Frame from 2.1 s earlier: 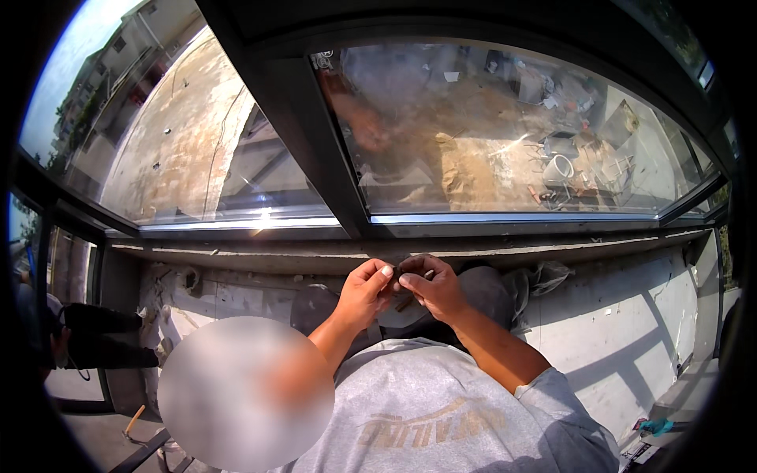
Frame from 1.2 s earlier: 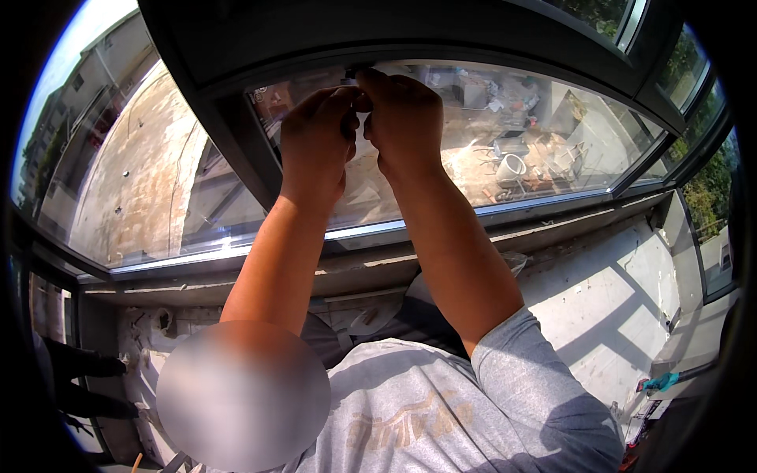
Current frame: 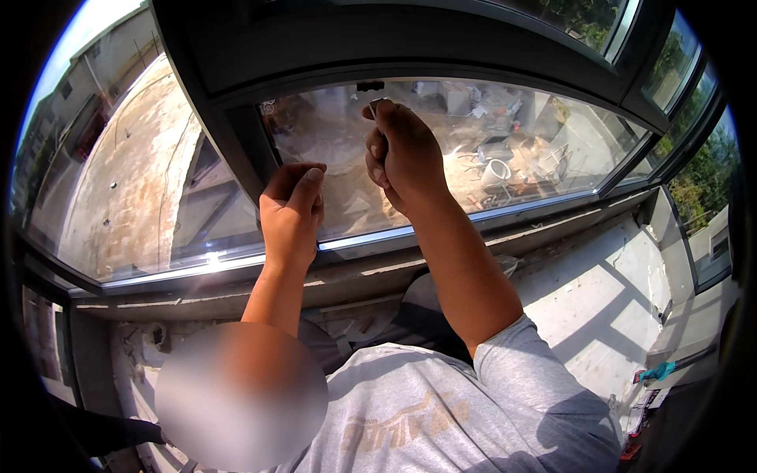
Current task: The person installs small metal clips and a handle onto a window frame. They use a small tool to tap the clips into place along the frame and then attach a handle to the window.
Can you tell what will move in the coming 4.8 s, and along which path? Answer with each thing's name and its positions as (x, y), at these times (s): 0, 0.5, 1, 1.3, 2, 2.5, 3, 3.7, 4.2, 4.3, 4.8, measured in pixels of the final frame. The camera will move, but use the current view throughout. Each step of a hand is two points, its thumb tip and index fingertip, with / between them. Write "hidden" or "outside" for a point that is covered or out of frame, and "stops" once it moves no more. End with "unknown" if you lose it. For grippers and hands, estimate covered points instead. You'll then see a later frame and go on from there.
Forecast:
small flat beige wedge tool: (375, 108) (380, 98) (383, 97) (384, 96) (364, 125) (350, 145) (375, 233) (396, 306) (391, 304) (388, 288) (314, 233)
small black clip: hidden hidden hidden hidden hidden hidden hidden hidden (376, 307) (365, 293) (310, 217)
left hand: (315, 173)/(321, 170) (331, 229)/(335, 230) (356, 261)/(359, 261) (358, 268)/(360, 267) (343, 277)/(345, 278) (320, 286)/(328, 292) (348, 310)/(371, 320) (381, 311)/(370, 321) (373, 304)/(367, 314) (352, 292)/(344, 305) (298, 243)/(282, 248)
right hand: (383, 114)/(365, 121) (381, 102)/(363, 116) (391, 91)/(372, 98) (387, 101)/(373, 117) (364, 97)/(345, 106) (350, 159)/(336, 158) (360, 342)/(365, 336) (381, 316)/(384, 313) (379, 312)/(383, 310) (375, 291)/(376, 288) (315, 233)/(322, 232)

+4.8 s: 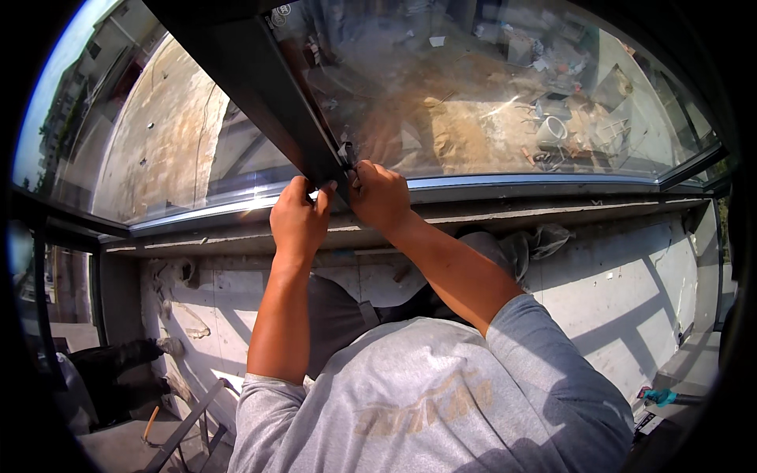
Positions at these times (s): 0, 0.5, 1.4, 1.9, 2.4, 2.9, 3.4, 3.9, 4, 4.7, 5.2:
small flat beige wedge tool: (351, 176) (358, 178) (369, 181) (360, 176) (355, 181) hidden hidden hidden hidden hidden hidden
left hand: (331, 186)/(312, 191) (334, 188)/(316, 192) (333, 185)/(314, 195) (327, 185)/(315, 188) (327, 191)/(318, 191) (325, 189)/(313, 193) (327, 189)/(317, 193) (326, 187)/(317, 189) (322, 188)/(315, 189) (339, 244)/(353, 257) (408, 292)/(442, 323)
right hand: (353, 176)/(361, 175) (349, 185)/(359, 184) (366, 185)/(369, 193) (357, 187)/(364, 189) (348, 195)/(353, 193) (341, 196)/(354, 193) (342, 190)/(352, 191) (341, 191)/(346, 194) (341, 192)/(347, 194) (355, 244)/(348, 243) (402, 374)/(406, 357)

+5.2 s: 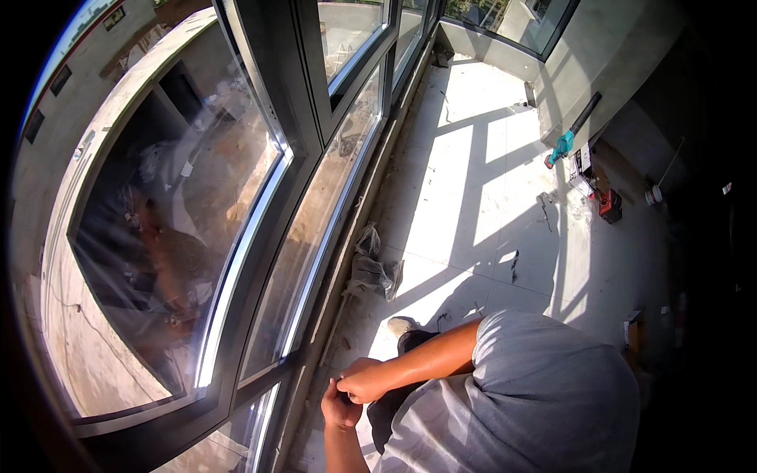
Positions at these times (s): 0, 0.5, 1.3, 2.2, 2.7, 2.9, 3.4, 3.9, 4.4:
small flat beige wedge tool: hidden hidden (431, 195) (457, 163) (358, 162) (326, 157) (317, 156) (319, 158) (319, 163)
small black clip: hidden hidden (413, 205) hidden hidden (316, 163) stops
left hand: (331, 379)/(349, 371) (394, 352)/(407, 358) (406, 212)/(414, 223) (319, 172)/(325, 175) (322, 173)/(330, 177) (319, 169)/(323, 168) (330, 162)/(330, 162) (352, 154)/(327, 158) (354, 156)/(332, 162)
right hand: (356, 396)/(353, 390) (414, 356)/(413, 349) (420, 204)/(416, 208) (453, 176)/(460, 176) (359, 159)/(359, 168) (327, 154)/(330, 165) (319, 149)/(318, 161) (320, 151)/(315, 163) (326, 150)/(318, 164)

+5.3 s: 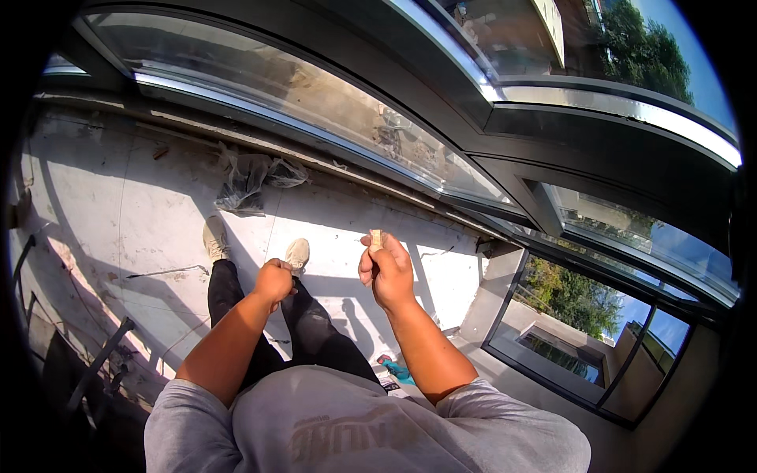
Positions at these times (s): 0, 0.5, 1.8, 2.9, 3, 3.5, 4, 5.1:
small flat beige wedge tool: (376, 240) (416, 312) (435, 328) (516, 195) (515, 200) hidden hidden (471, 250)
left hand: (286, 270)/(290, 270) (398, 264)/(398, 259) (516, 203)/(513, 200) (520, 206)/(519, 208) (514, 201)/(506, 193) (525, 210)/(520, 205) (529, 212)/(524, 211) (533, 216)/(522, 195)
right hand: (374, 245)/(364, 241) (417, 316)/(408, 313) (436, 330)/(430, 329) (509, 205)/(504, 200) (513, 208)/(505, 204) (520, 212)/(513, 200) (521, 212)/(517, 211) (472, 253)/(465, 257)

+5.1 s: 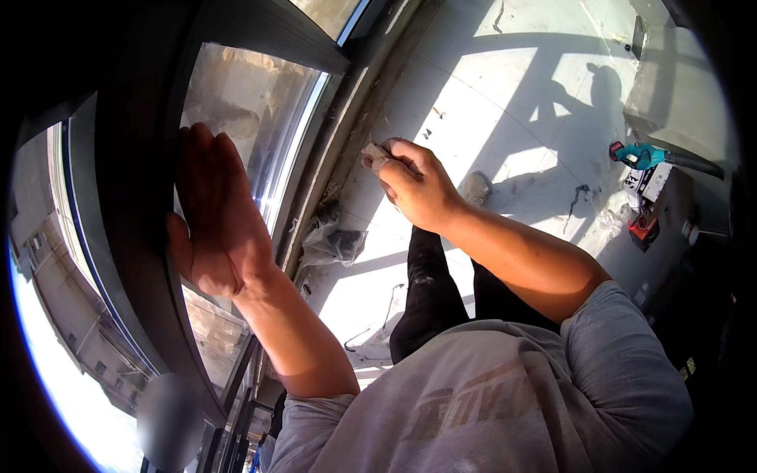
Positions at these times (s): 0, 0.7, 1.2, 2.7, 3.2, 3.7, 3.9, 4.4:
clear plastic bag of black clips: (331, 240) (331, 240) (336, 241) (673, 172) (665, 52) (670, 52) stops
left hand: (164, 220)/(172, 147) (368, 288)/(369, 287) (326, 243)/(320, 237) unknown
right hand: (379, 161)/(384, 179) (498, 267)/(504, 263) (500, 287)/(506, 285) (726, 207)/(721, 198) (719, 139)/(716, 124) (687, 84)/(679, 71) (694, 76)/(687, 66) unknown

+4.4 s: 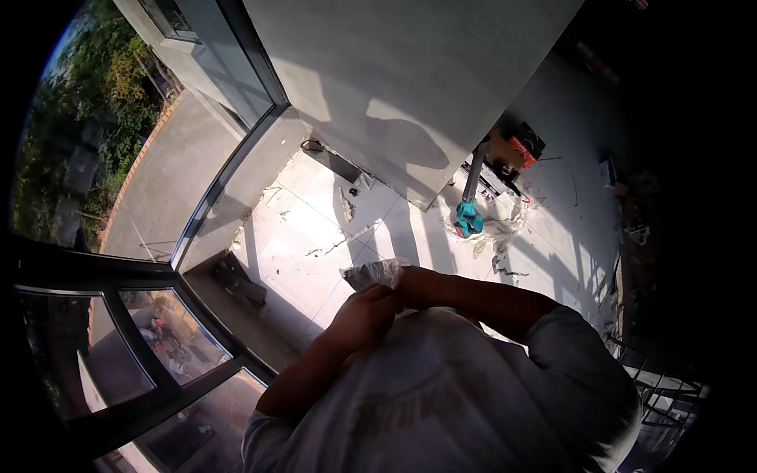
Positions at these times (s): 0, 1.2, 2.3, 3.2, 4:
small flat beige wedge tool: hidden (520, 183) (494, 204) hidden hidden
small black clip: hidden hidden hidden (513, 226) (368, 209)
clear plastic bag of black clips: (373, 276) (421, 249) (410, 263) (463, 245) (463, 245)
left hand: (391, 311)/(398, 308) (464, 239)/(478, 231) (462, 240)/(474, 236) (489, 227)/(488, 224) (278, 256)/(270, 249)
right hand: (399, 301)/(395, 304) (519, 192)/(507, 187) (484, 204)/(485, 209) (517, 224)/(518, 232) (371, 206)/(379, 207)

